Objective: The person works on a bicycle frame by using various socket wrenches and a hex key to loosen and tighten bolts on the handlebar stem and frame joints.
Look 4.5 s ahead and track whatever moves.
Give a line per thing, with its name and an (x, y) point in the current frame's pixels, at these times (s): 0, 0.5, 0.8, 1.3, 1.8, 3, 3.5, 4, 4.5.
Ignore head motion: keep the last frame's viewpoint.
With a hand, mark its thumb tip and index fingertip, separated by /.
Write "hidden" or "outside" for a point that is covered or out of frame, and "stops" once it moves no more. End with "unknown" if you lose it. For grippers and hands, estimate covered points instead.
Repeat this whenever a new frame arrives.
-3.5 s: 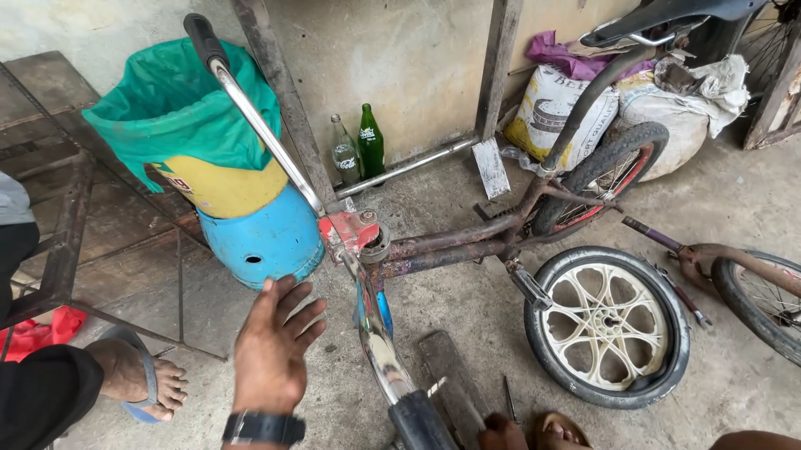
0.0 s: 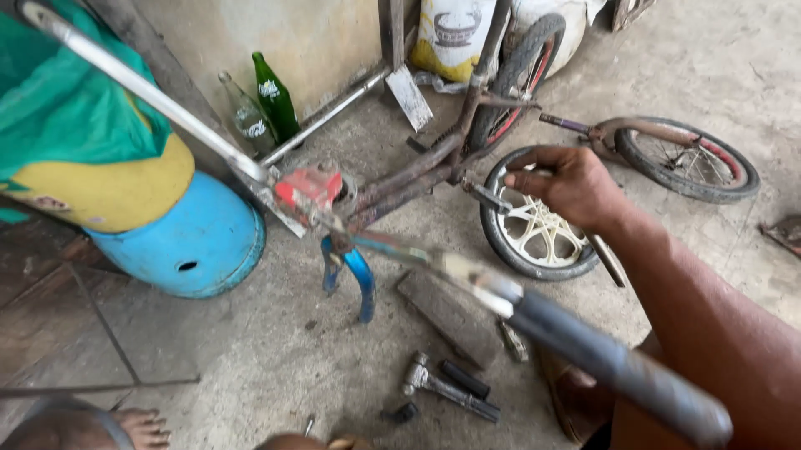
L-shaped chrome socket wrench: (593, 238) (504, 236) (477, 262) (447, 255) (460, 182) (337, 178) (439, 178) (484, 182) (491, 153)
rusty bicycle with chrome handlebar, red stem and blue fork: (313, 194) (320, 205) (339, 206) (351, 208) (338, 210) (333, 220) (330, 218) (331, 210) (337, 209)
right hand: (495, 183)/(500, 168) (469, 254)/(465, 231) (446, 282)/(433, 261) (415, 270)/(403, 246) (435, 210)/(430, 191) (347, 188)/(319, 184) (331, 192)/(327, 167) (396, 171)/(399, 153) (447, 161)/(439, 149)

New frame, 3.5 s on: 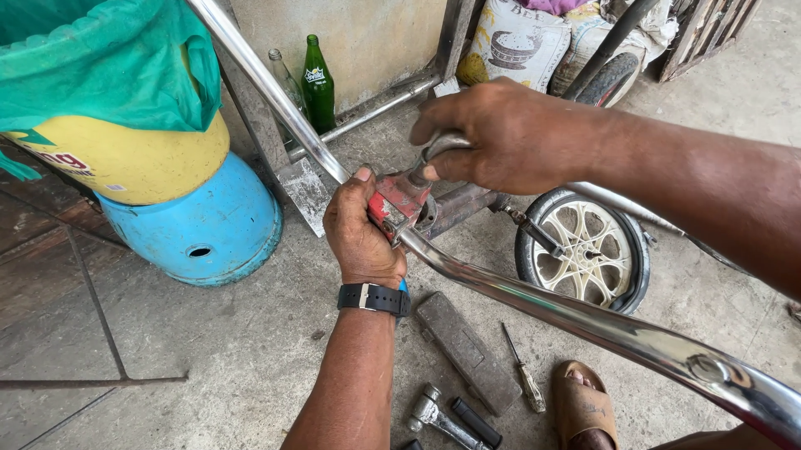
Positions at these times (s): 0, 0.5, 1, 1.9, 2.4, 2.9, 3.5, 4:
L-shaped chrome socket wrench: (551, 177) (603, 189) (609, 159) (479, 117) (450, 138) (490, 132) (517, 132) (595, 109)
left hand: (364, 176)/(379, 192) (363, 173)/(377, 188) (371, 169)/(378, 181) (366, 175)/(386, 189) (368, 178)/(384, 188) (375, 179)/(397, 191) (376, 177)/(383, 199) (369, 179)/(376, 194)
right hand: (429, 176)/(419, 148) (506, 163)/(501, 144) (558, 161)/(543, 148) (463, 162)/(430, 141) (445, 171)/(417, 152) (446, 179)/(455, 144) (528, 150)/(519, 141) (615, 114)/(615, 136)

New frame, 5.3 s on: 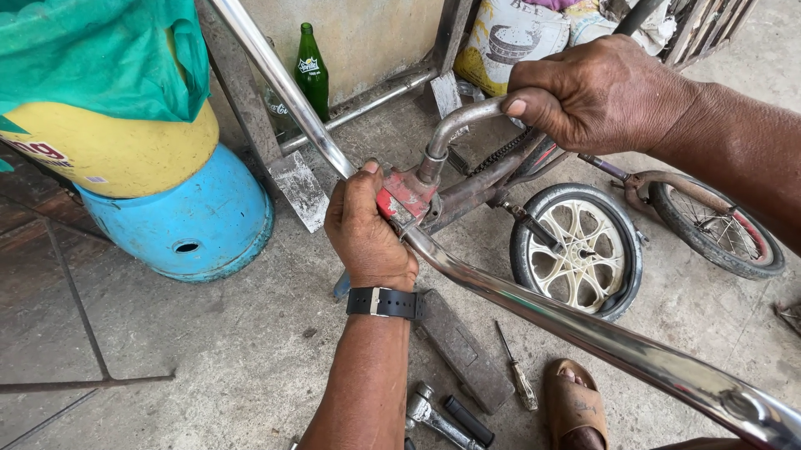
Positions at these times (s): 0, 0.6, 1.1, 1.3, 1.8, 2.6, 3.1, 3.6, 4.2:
L-shaped chrome socket wrench: (493, 108) (503, 142) (540, 168) (532, 180) (521, 213) (529, 215) (566, 170) (540, 144) (544, 148)
rusty bicycle with chrome handlebar, red stem and blue fork: (408, 198) (410, 206) (405, 207) (407, 205) (413, 204) (426, 209) stops
left hand: (373, 174)/(380, 196) (374, 181)/(388, 202) (369, 181)/(382, 196) (370, 181)/(389, 192) (372, 180)/(387, 199) (391, 182)/(397, 198) (386, 180)/(392, 182) (383, 181)/(391, 186) (375, 175)/(384, 183)
right hand: (513, 111)/(525, 109) (520, 145)/(537, 177) (601, 202)/(571, 201) (598, 230)/(568, 219) (583, 269)/(558, 283) (596, 284)/(536, 269) (615, 201)/(594, 217) (583, 157)/(577, 156) (575, 168)/(584, 170)

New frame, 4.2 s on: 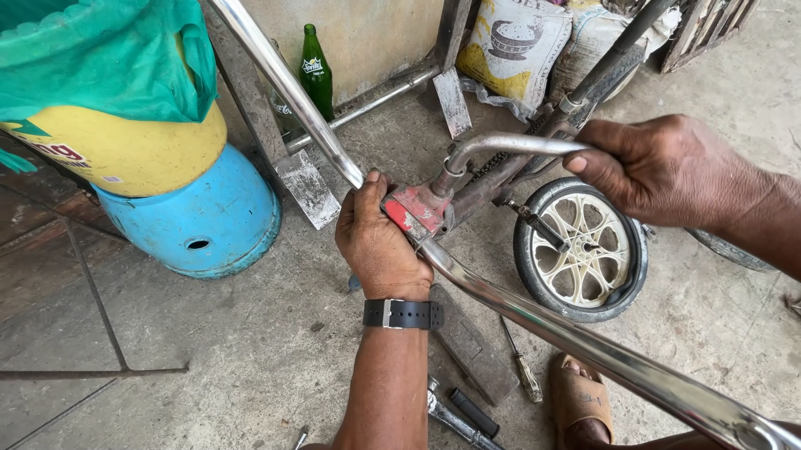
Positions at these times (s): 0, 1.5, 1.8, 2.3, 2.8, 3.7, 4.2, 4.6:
L-shaped chrome socket wrench: (544, 146) (627, 113) (546, 111) (513, 124) (522, 121) (563, 104) (563, 149) (572, 171)
rusty bicycle with chrome handlebar, red stem and blue fork: (419, 211) (427, 200) (432, 206) (436, 219) (437, 220) (439, 226) (433, 222) (430, 227)
left hand: (372, 178)/(381, 186) (375, 174)/(379, 167) (359, 170)/(374, 164) (366, 169)/(384, 169) (369, 170)/(381, 176) (472, 175)/(458, 155) (386, 196)/(352, 203) (361, 188)/(384, 185)
right hand: (577, 166)/(587, 168) (638, 148)/(600, 118) (551, 141)/(523, 126) (522, 144)/(491, 116) (518, 146)/(473, 120) (622, 97)/(616, 75) (654, 184)/(648, 165) (672, 206)/(662, 187)

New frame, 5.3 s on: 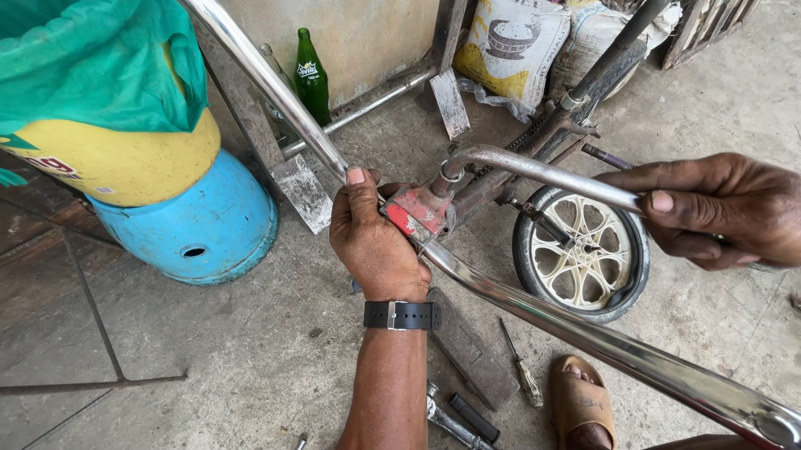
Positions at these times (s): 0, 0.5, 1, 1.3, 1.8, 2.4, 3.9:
L-shaped chrome socket wrench: (563, 179) (550, 233) (671, 137) (574, 133) (551, 140) (529, 111) (568, 176)
rusty bicycle with chrome handlebar, red stem and blue fork: (419, 212) (423, 207) (442, 211) (447, 219) (449, 225) (438, 222) (443, 227)
left hand: (352, 176)/(379, 184) (355, 177)/(379, 176) (371, 179)/(397, 182) (386, 191)/(396, 176) (382, 190)/(402, 194) (377, 183)/(393, 181) (376, 188)/(399, 190)
right hand: (659, 215)/(601, 183) (629, 250)/(598, 287) (674, 241)/(624, 227) (612, 160)/(588, 160) (585, 149)/(572, 147) (545, 119)/(505, 94) (625, 191)/(586, 204)

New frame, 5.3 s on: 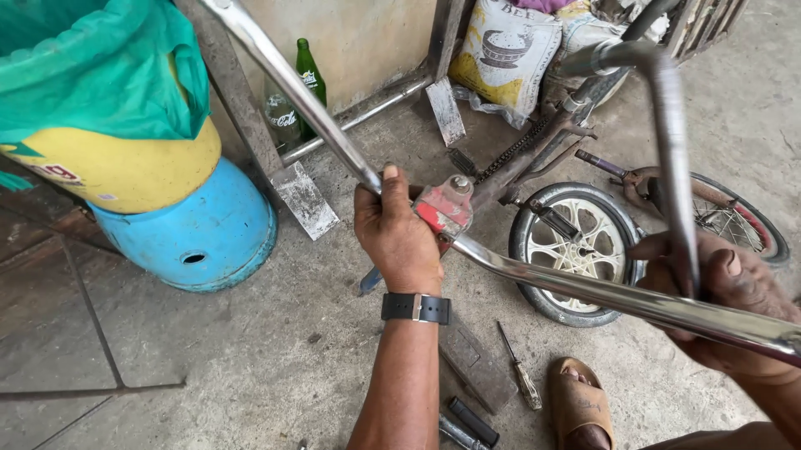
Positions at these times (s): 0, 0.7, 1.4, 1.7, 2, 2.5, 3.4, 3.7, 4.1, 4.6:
L-shaped chrome socket wrench: (670, 131) (607, 192) (632, 131) (792, 254) (699, 136) (678, 154) (767, 159) (713, 199) (675, 167) (647, 179)
rusty bicycle with chrome handlebar, red stem and blue fork: (446, 206) (480, 220) (465, 201) (457, 195) (462, 200) (460, 218) (484, 218) (472, 238) (458, 228) (476, 224)
left hand: (391, 172)/(404, 189) (435, 165)/(436, 163) (416, 142)/(418, 152) (407, 138)/(410, 152) (411, 140)/(417, 144) (404, 235)/(437, 263) (410, 260)/(439, 266) (395, 259)/(425, 265) (396, 264)/(422, 278) (421, 204)/(397, 176)
right hand: (725, 265)/(630, 256) (750, 336)/(597, 314) (704, 297)/(632, 304) (735, 307)/(727, 353) (721, 331)/(611, 310) (734, 366)/(651, 424) (759, 357)/(721, 407) (729, 419)/outside (711, 370)/(661, 422) (718, 342)/(620, 393)

